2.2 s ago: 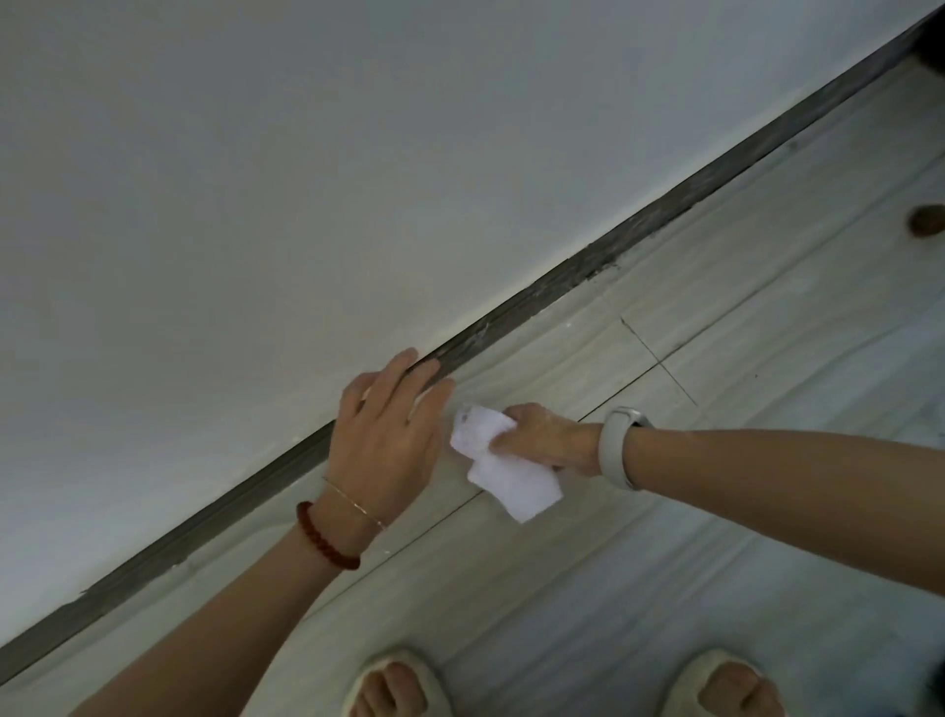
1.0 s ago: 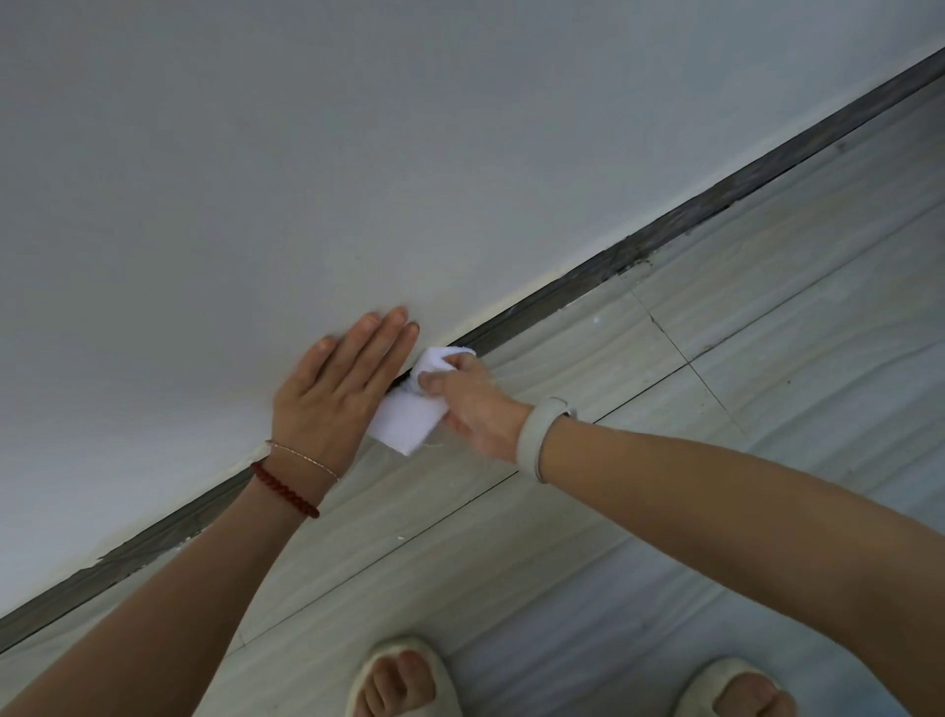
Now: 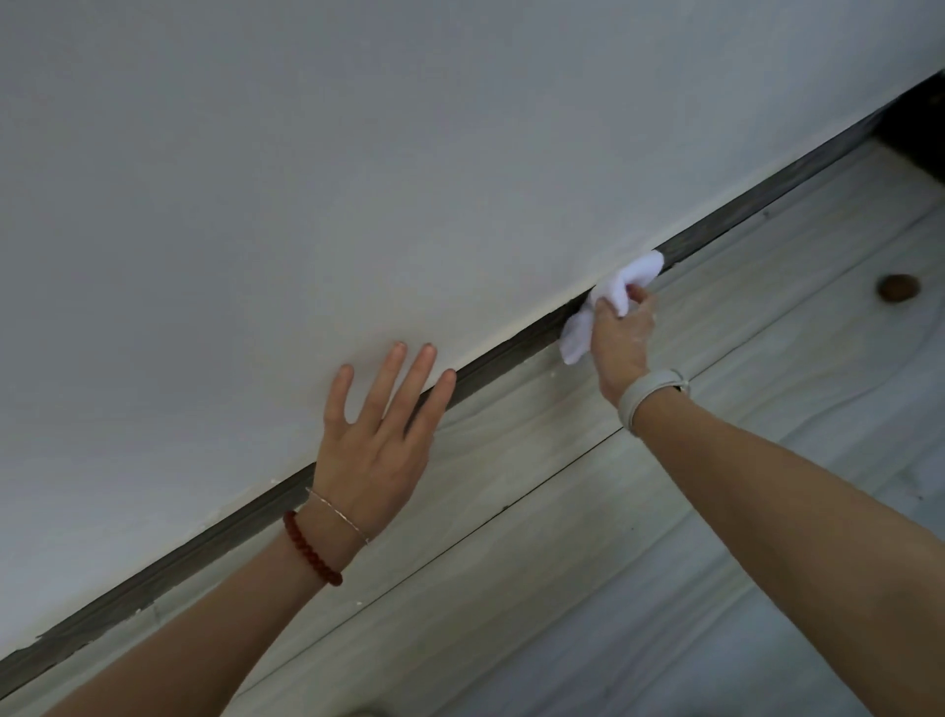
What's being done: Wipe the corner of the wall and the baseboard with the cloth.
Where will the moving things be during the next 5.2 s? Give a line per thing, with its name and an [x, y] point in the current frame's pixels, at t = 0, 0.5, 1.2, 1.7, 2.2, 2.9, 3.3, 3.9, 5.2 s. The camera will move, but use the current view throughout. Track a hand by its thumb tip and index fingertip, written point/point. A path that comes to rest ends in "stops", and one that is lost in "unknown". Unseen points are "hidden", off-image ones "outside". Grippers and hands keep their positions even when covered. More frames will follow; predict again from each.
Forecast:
white cloth: [608, 300] [583, 318] [606, 312] [568, 336] [584, 362] [811, 218] [697, 293] [697, 255] [797, 213]
left hand: [416, 408]/[442, 365] [520, 271]/[559, 234] [519, 266]/[563, 233] [515, 268]/[558, 232] [575, 270]/[589, 246] [722, 180]/[758, 154] [769, 152]/[797, 130] [780, 141]/[785, 120] [868, 91]/[880, 72]
right hand: [602, 299]/[623, 285] [593, 313]/[592, 299] [624, 302]/[615, 286] [590, 317]/[583, 306] [600, 342]/[590, 331] [847, 194]/[824, 205] [718, 271]/[708, 267] [702, 237]/[699, 221] [823, 183]/[804, 175]

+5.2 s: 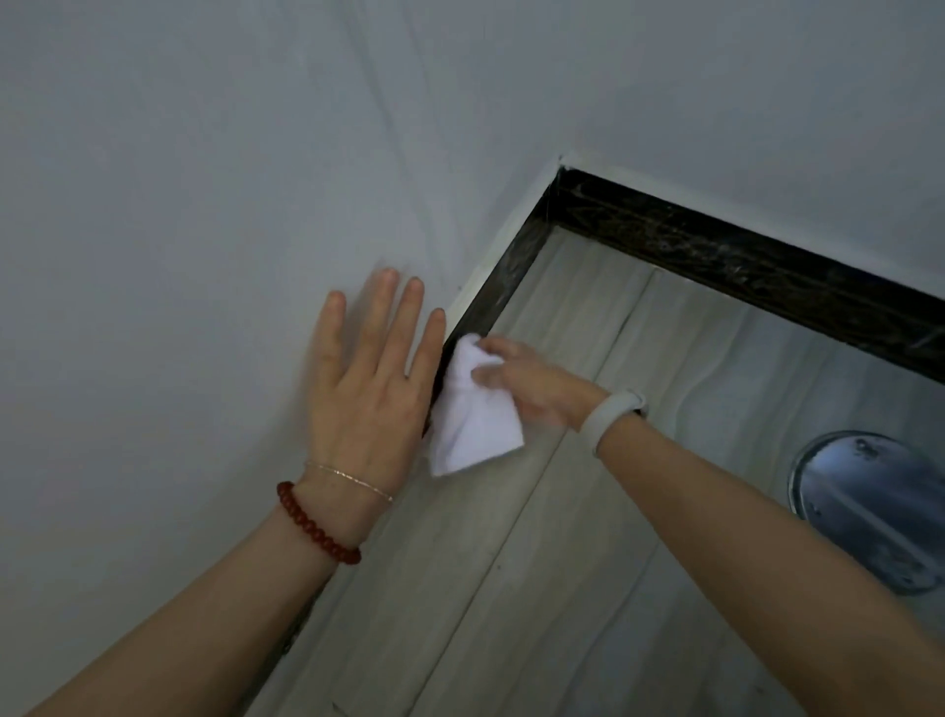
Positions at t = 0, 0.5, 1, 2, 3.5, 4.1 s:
white cloth: [471, 408] [477, 354] [504, 290] [461, 383] [634, 304] [625, 293]
left hand: [403, 342]/[416, 301] [387, 333]/[422, 276] [393, 329]/[424, 279] [407, 326]/[418, 288] [485, 310]/[504, 261] [526, 284]/[538, 253]
right hand: [477, 372]/[467, 349] [477, 340]/[479, 278] [499, 278]/[516, 239] [470, 377]/[484, 339] [653, 290]/[631, 297] [634, 269]/[625, 272]

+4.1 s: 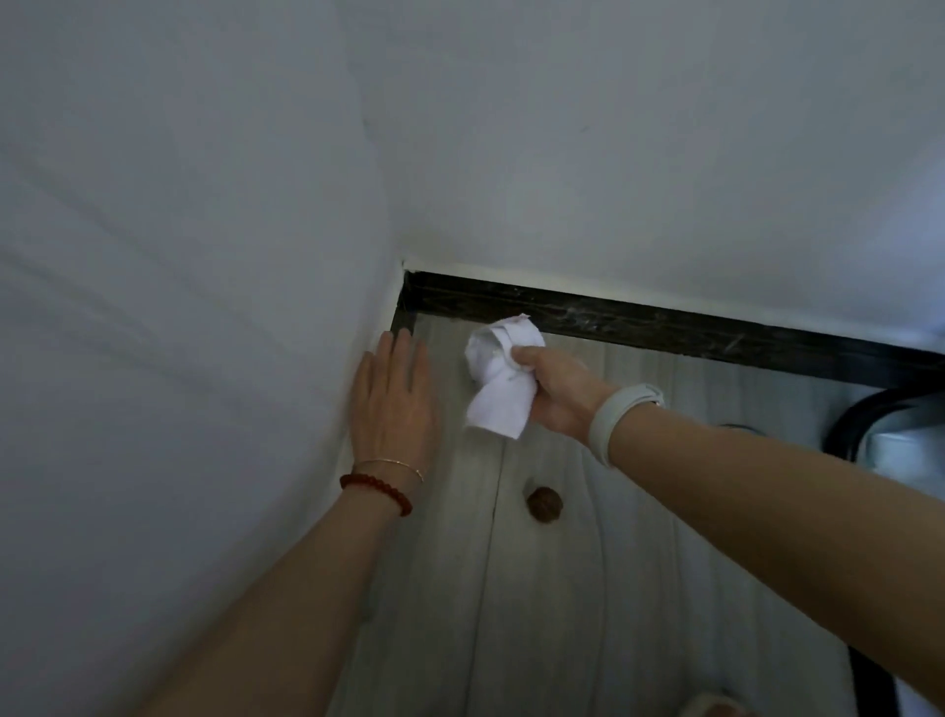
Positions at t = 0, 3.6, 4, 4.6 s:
white cloth: [503, 375] hidden hidden [653, 371]
left hand: [409, 396]/[411, 360] [607, 339]/[650, 264] [607, 325]/[640, 259] [580, 349]/[590, 285]

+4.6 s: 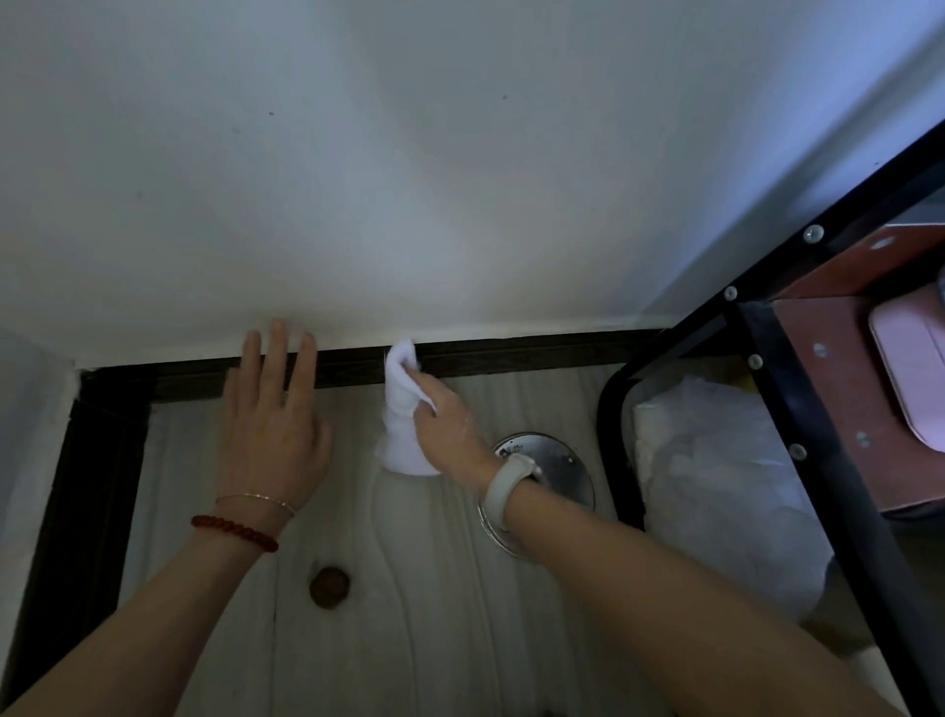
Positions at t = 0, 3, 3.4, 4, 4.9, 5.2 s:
white cloth: [405, 412] [268, 391] [145, 401] [307, 388] [81, 420] [86, 548]
left hand: [312, 413]/[305, 343] [67, 475]/[60, 404] unknown
right hand: [422, 408]/[401, 368] [275, 383]/[257, 388] [162, 401]/[164, 393] [293, 367]/[305, 376] [100, 410]/[98, 402] [110, 553]/[119, 532]

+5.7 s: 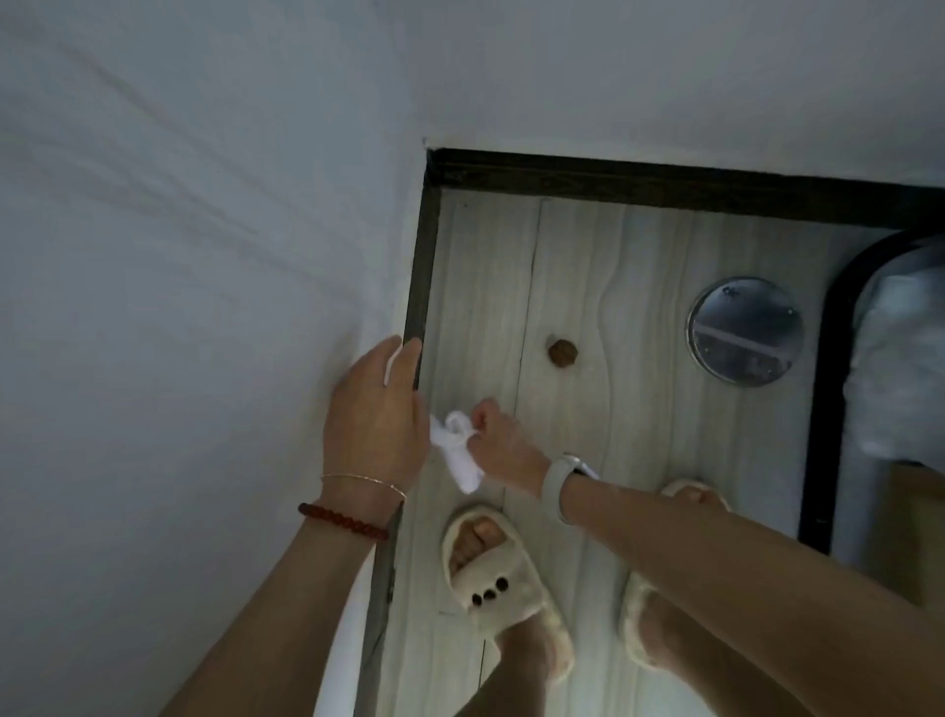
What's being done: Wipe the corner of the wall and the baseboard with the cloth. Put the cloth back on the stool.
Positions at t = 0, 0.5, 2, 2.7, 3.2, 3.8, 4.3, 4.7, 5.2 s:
white cloth: [458, 446] [519, 595] hidden hidden hidden hidden hidden hidden hidden
left hand: [405, 403]/[407, 354] [491, 569]/[490, 463] unknown
right hand: [470, 427]/[468, 423] [553, 571]/[560, 590] unknown

